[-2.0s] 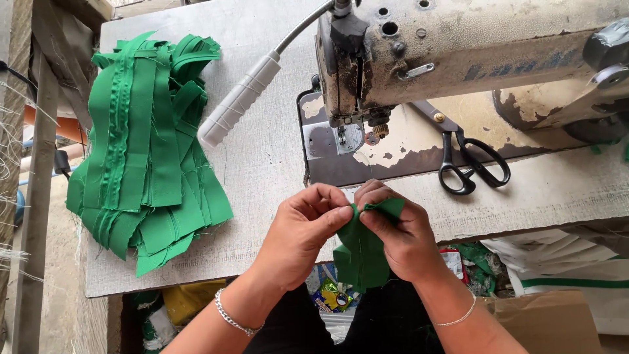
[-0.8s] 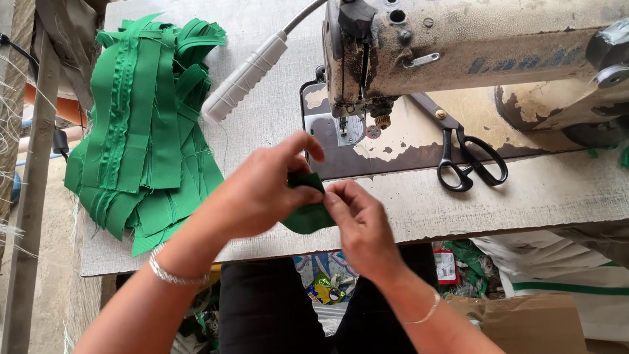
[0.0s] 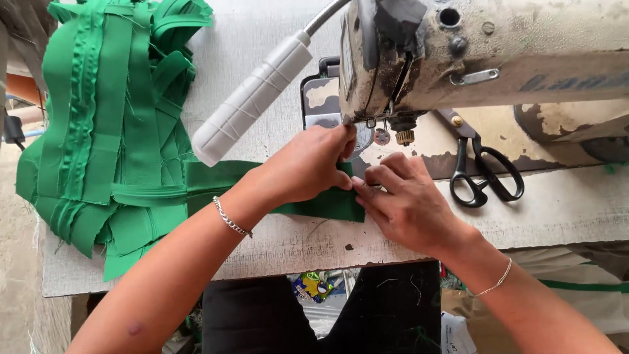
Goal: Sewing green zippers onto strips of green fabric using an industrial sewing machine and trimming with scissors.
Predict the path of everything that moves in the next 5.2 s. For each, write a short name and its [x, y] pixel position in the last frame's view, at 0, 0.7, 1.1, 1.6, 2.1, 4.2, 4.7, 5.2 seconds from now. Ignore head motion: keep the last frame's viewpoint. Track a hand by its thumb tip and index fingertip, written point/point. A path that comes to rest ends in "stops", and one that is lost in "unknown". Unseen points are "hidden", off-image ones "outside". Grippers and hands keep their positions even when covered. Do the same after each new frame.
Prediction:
green fabric strip with zipper: [241, 179] [249, 186] [250, 184] [252, 184] [250, 181] [259, 144] [257, 143] [253, 157]
left hand: [347, 186]/[347, 156] [347, 215]/[347, 189] [349, 222]/[346, 190] [349, 225]/[347, 190] [349, 224]/[349, 187] [356, 181]/[350, 137] [355, 182]/[348, 137] [354, 196]/[346, 148]
right hand: [355, 196]/[357, 189] [361, 198]/[352, 187] [346, 170]/[347, 167] [352, 168]/[355, 158] [350, 204]/[350, 184] unknown

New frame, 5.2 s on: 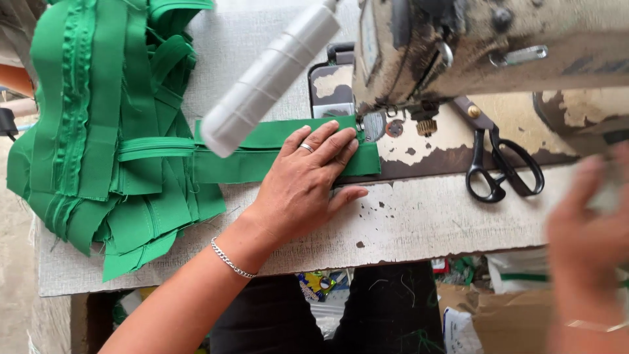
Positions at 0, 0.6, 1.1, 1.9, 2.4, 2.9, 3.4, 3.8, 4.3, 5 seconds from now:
green fabric strip with zipper: [258, 150] [252, 150] [256, 154] [256, 154] [257, 153] [258, 157] [261, 153] [262, 153] [254, 169] [253, 161]
left hand: [363, 191]/[355, 140] [360, 175]/[355, 144] [353, 156]/[359, 137] [365, 149]/[361, 140] [360, 147]/[359, 144] [356, 148]/[358, 150] [360, 185]/[358, 151] [361, 183]/[360, 151] [355, 166]/[359, 142] [376, 183]/[363, 136]

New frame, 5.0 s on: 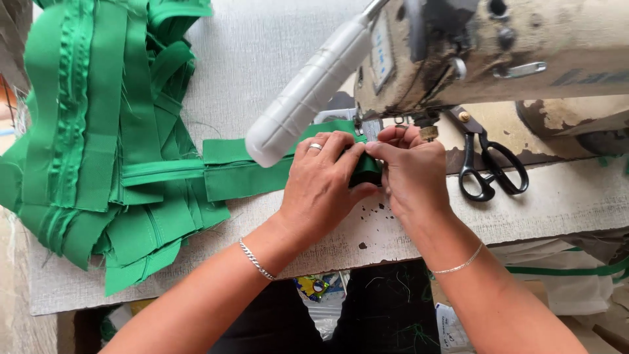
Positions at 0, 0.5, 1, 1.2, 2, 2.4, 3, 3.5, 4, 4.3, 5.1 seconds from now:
green fabric strip with zipper: [254, 171] [263, 162] [263, 158] [264, 154] [242, 139] [232, 134] [245, 132] [238, 141] [235, 141] [239, 142] [241, 141]
left hand: [376, 190]/[364, 145] [364, 152]/[356, 156] [363, 151]/[352, 157] [360, 163]/[364, 156] [361, 197]/[353, 153] [361, 196]/[355, 150] [353, 179]/[354, 145] [356, 145]/[356, 137] [357, 145]/[359, 138] [359, 142]/[361, 138] [355, 135]/[361, 131]
right hand: [370, 142]/[379, 138] [371, 148]/[369, 138] [370, 159]/[371, 160] [369, 158]/[374, 164] [385, 171]/[373, 160] [373, 153]/[369, 144] [365, 142]/[364, 141] [370, 150]/[372, 141] [369, 154]/[367, 147] [372, 151]/[369, 139] [372, 152]/[370, 143]

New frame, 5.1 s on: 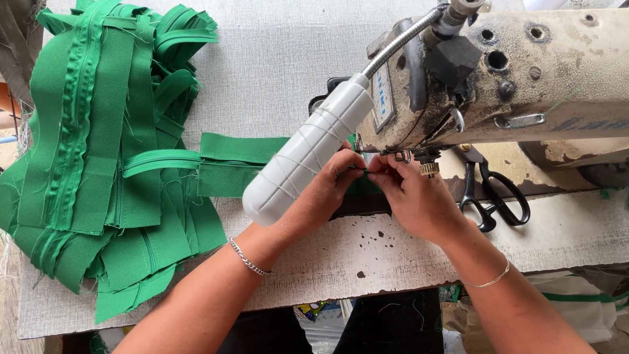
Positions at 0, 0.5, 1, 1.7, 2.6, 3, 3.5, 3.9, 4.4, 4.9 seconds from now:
green fabric strip with zipper: [244, 165] [248, 166] [244, 164] [238, 164] [267, 162] [270, 162] [278, 165] [240, 144] [238, 135] [234, 131]
left hand: [358, 164]/[365, 159] [356, 165]/[361, 165] [361, 169]/[362, 166] [360, 167]/[358, 162] [367, 172]/[364, 175] [367, 200]/[365, 180] [368, 208]/[362, 178] [370, 217]/[355, 174] [366, 220]/[353, 167] [358, 218]/[349, 172]
right hand: [375, 179]/[373, 170] [373, 170]/[371, 169] [369, 163]/[369, 165] [369, 172]/[373, 167] [378, 173]/[376, 170] [379, 184]/[373, 181] [379, 202]/[370, 181] [377, 199]/[364, 173] [378, 198]/[362, 167] [360, 183]/[373, 181]

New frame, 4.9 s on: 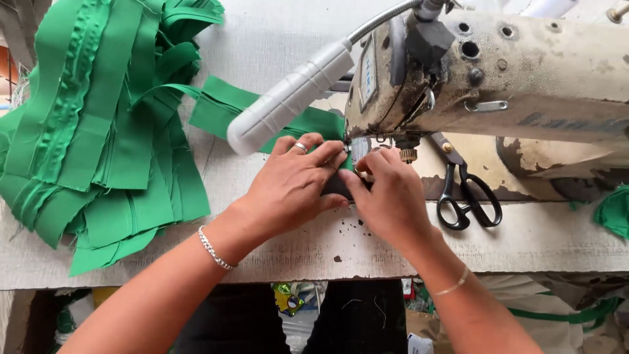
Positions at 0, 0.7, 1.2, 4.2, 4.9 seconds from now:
green fabric strip with zipper: [231, 112] [243, 132] [256, 134] [233, 100] [214, 223]
black-handled scissors: [458, 172] [458, 172] [458, 172] [458, 172] [434, 267]
left hand: [342, 207]/[337, 163] [356, 162]/[336, 169] [350, 160]/[336, 168] [337, 179]/[338, 146] [305, 278]/[277, 220]
right hand: [346, 175]/[359, 175] [355, 158]/[357, 173] [352, 166]/[348, 164] [539, 211]/[568, 195] [417, 302]/[420, 253]

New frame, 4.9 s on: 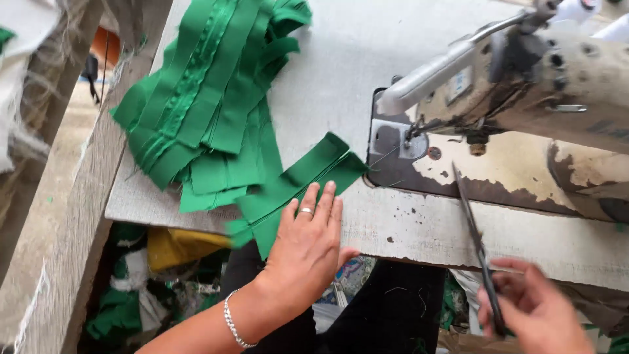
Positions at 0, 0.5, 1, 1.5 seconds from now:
green fabric strip with zipper: [285, 192] [288, 211] [285, 209] [342, 197]
black-handled scissors: [482, 256] [381, 249] [403, 251] [523, 203]
left hand: [357, 252]/[340, 196] [357, 254]/[349, 198] [355, 252]/[344, 200] [370, 281]/[392, 225]
right hand: [464, 284]/[468, 244] [404, 283]/[388, 249] [405, 288]/[410, 252] [509, 251]/[520, 223]

